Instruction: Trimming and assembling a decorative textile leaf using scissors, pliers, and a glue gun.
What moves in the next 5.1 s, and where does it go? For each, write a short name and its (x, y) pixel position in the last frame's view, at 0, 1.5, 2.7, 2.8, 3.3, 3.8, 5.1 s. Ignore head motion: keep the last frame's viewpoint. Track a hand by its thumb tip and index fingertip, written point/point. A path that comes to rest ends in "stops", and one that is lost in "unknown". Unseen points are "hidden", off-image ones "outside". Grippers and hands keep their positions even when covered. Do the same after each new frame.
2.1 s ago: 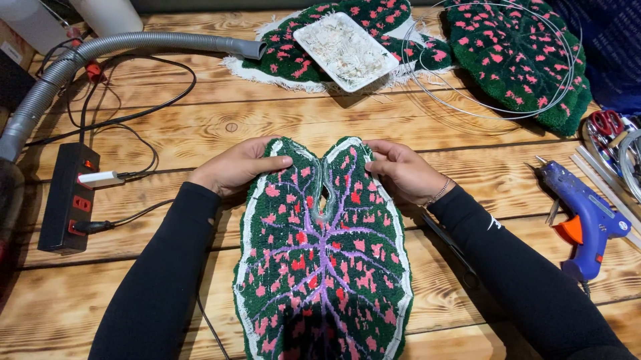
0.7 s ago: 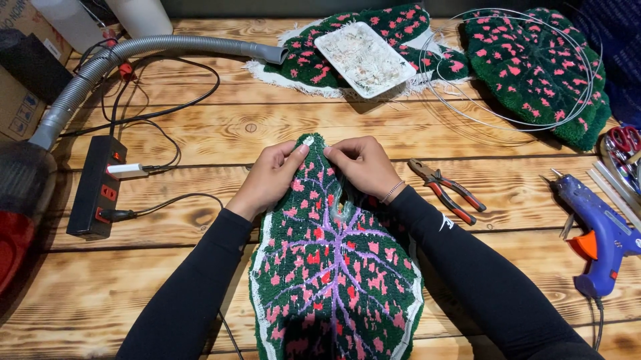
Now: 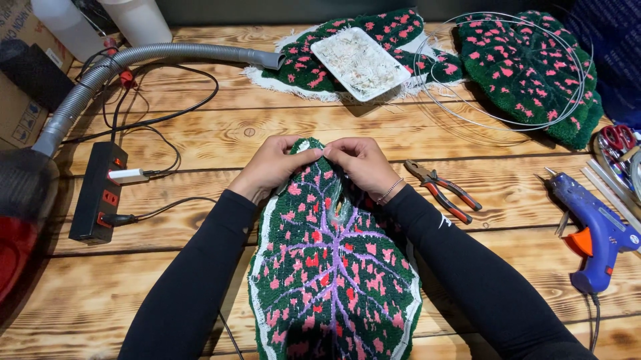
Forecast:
green textile leaf with purple veins and white border: (334, 262) (340, 270) (323, 267) (306, 263) (298, 257) (286, 247) (286, 247)
red and black pliers: (439, 187) (439, 187) (439, 187) (439, 187) (428, 184) (442, 179) (425, 224)
left hand: (319, 152)/(319, 154) (327, 163)/(329, 161) (266, 202)/(270, 207) (270, 172)/(271, 177) (340, 181)/(326, 191) (386, 233)/(374, 189) (392, 246)/(376, 194)
right hand: (329, 152)/(323, 153) (561, 219)/(569, 216) (389, 162)/(383, 154) (402, 175)/(394, 172) (433, 200)/(443, 182) (447, 193)/(456, 176) (440, 228)/(413, 210)

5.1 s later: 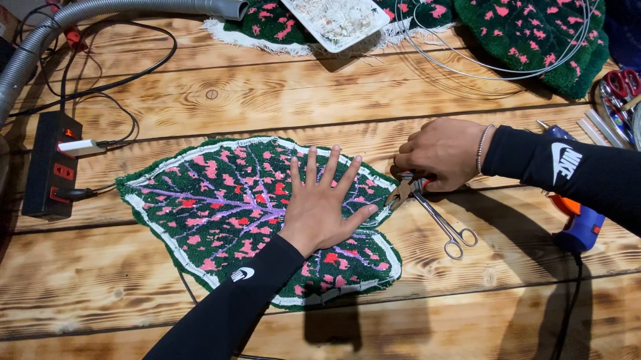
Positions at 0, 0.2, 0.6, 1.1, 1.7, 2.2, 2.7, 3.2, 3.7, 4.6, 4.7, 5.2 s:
green textile leaf with purple veins and white border: (262, 215) (262, 215) (262, 215) (262, 215) (262, 215) (257, 217) (269, 217) (269, 216) (279, 208) (283, 181) (277, 176) (273, 171)
red and black pliers: (413, 186) (411, 186) (413, 190) (414, 189) (421, 196) (451, 170) (496, 187) stops
blue glue gun: (581, 205) (581, 205) (581, 205) (581, 205) (581, 205) (581, 205) (581, 205) (581, 205) (581, 205) (581, 205) (581, 205) (635, 185)
left hand: (375, 211)/(358, 156) (371, 207)/(358, 155) (372, 208)/(358, 155) (373, 209)/(358, 155) (374, 210)/(357, 156) (389, 214)/(390, 188) (406, 188)/(385, 189) (389, 175)/(382, 176) (376, 256)/(389, 256) (377, 218)/(380, 189) (375, 218)/(382, 176) (381, 213)/(386, 163)
right hand: (427, 189)/(399, 171) (426, 189)/(396, 170) (431, 194)/(414, 174) (432, 192)/(413, 174) (435, 198)/(420, 176) (445, 182)/(454, 151) (397, 210)/(389, 216) (403, 203)/(395, 210) (405, 185)/(394, 187) (466, 183)/(468, 169) (532, 174)/(538, 174) (600, 211)/(597, 208)

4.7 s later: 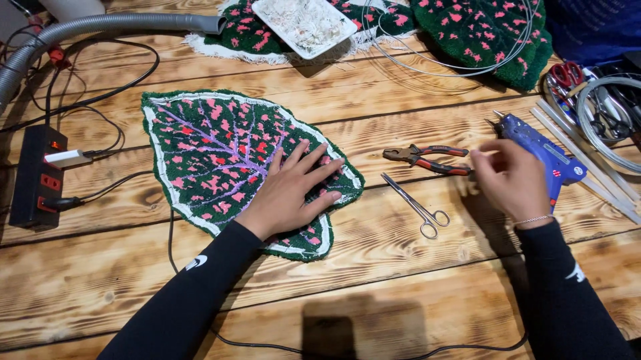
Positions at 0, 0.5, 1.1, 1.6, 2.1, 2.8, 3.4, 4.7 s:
blue glue gun: (543, 155) (539, 150) (440, 138) (408, 151) (410, 161) (416, 161) (411, 170) (419, 166)
left hand: (337, 199)/(341, 162) (344, 196)/(346, 152) (343, 195)/(345, 154) (343, 194)/(342, 156) (345, 197)/(337, 154) (346, 196)/(323, 144) (347, 198)/(319, 146) (346, 193)/(302, 139)
right hand: (474, 152)/(481, 153) (540, 184)/(540, 183) (484, 175)/(455, 169) (430, 183)/(403, 183) (422, 198)/(405, 178) (435, 168)/(410, 174) (423, 180)/(403, 182) (435, 177)/(409, 182)

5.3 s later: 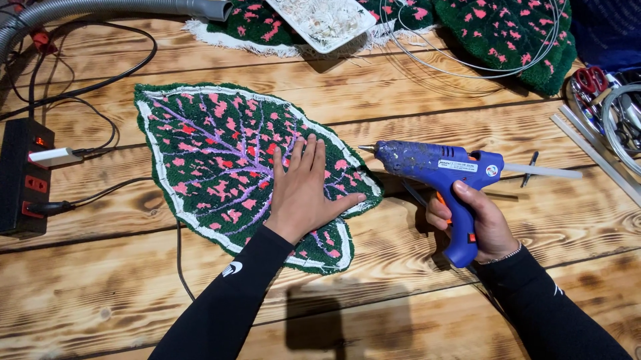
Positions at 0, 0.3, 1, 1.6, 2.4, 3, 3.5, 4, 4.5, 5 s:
green textile leaf with purple veins and white border: (252, 168) (252, 168) (252, 168) (261, 174) (240, 165) stops
blue glue gun: (446, 175) (446, 175) (393, 177) (404, 183) (415, 185) (391, 181) (388, 179) (386, 181) stops
left hand: (364, 200)/(315, 142) (359, 196)/(319, 143) (356, 267)/(357, 271) (362, 211)/(376, 208) (303, 222)/(324, 213) (316, 234)/(309, 210) (318, 228)/(318, 223) (333, 226)/(315, 229) (335, 225)/(313, 229) (333, 224)/(320, 217)
right hand: (461, 184)/(434, 193) (459, 185)/(427, 178) (408, 177)/(378, 179) (422, 182)/(388, 186) (429, 188)/(399, 197) (404, 180)/(366, 180) (401, 178)/(363, 183) (399, 180)/(364, 184) (400, 182)/(365, 187) (398, 183)/(365, 189)

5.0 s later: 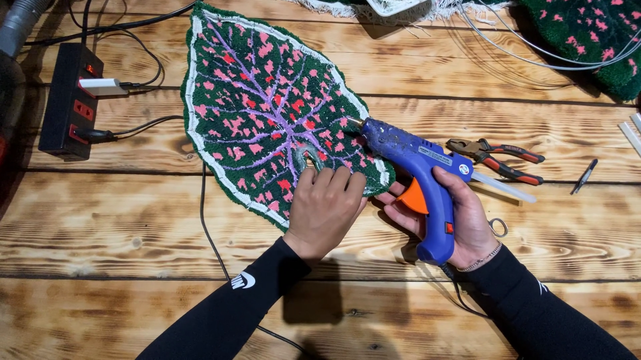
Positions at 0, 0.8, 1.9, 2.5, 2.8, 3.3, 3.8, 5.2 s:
blue glue gun: (423, 165) (437, 164) (477, 158) (473, 158) (474, 156) (468, 163) (451, 165) (465, 171)
left hand: (364, 198)/(352, 189) (368, 196)/(348, 198) (365, 197)/(345, 199) (365, 197)/(345, 198) (367, 203)/(342, 192) (293, 164)/(284, 154) (296, 167)/(289, 157) (326, 190)/(313, 182)
right hand: (440, 167)/(401, 169) (449, 167)/(414, 165) (478, 160)/(479, 183) (473, 157)/(474, 180) (479, 153)/(472, 174) (475, 159)/(466, 195) (454, 162)/(445, 194) (481, 166)/(463, 189)

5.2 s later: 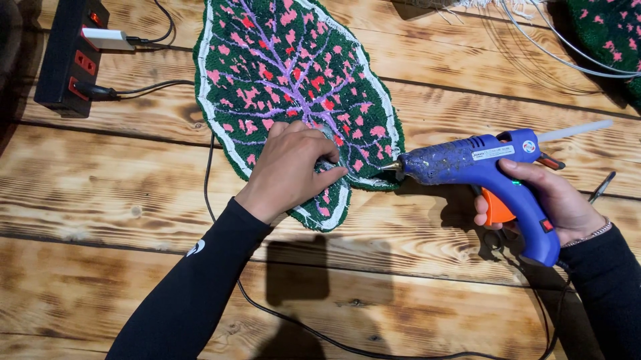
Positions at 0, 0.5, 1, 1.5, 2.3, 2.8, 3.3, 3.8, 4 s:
green textile leaf with purple veins and white border: (297, 98) (298, 93) (301, 91) (304, 94) (303, 96) (307, 101) (307, 106) (310, 107) (313, 103)
blue glue gun: (486, 168) (480, 158) (478, 157) (473, 158) (473, 166) (485, 174) (489, 184) (483, 200) (488, 207)
left hand: (343, 176)/(330, 166) (344, 177)/(331, 165) (345, 178)/(336, 168) (337, 168)/(341, 165) (345, 163)/(344, 154) (352, 158)/(349, 145) (362, 166)/(355, 154) (365, 172)/(358, 158) (371, 167)/(368, 151)
right hand: (504, 164)/(481, 187) (502, 152)/(465, 167) (502, 152)/(463, 165) (497, 153)/(458, 170) (493, 165)/(455, 181) (506, 175)/(469, 188) (505, 186)/(468, 194) (493, 208)/(462, 205) (492, 219)/(469, 207)

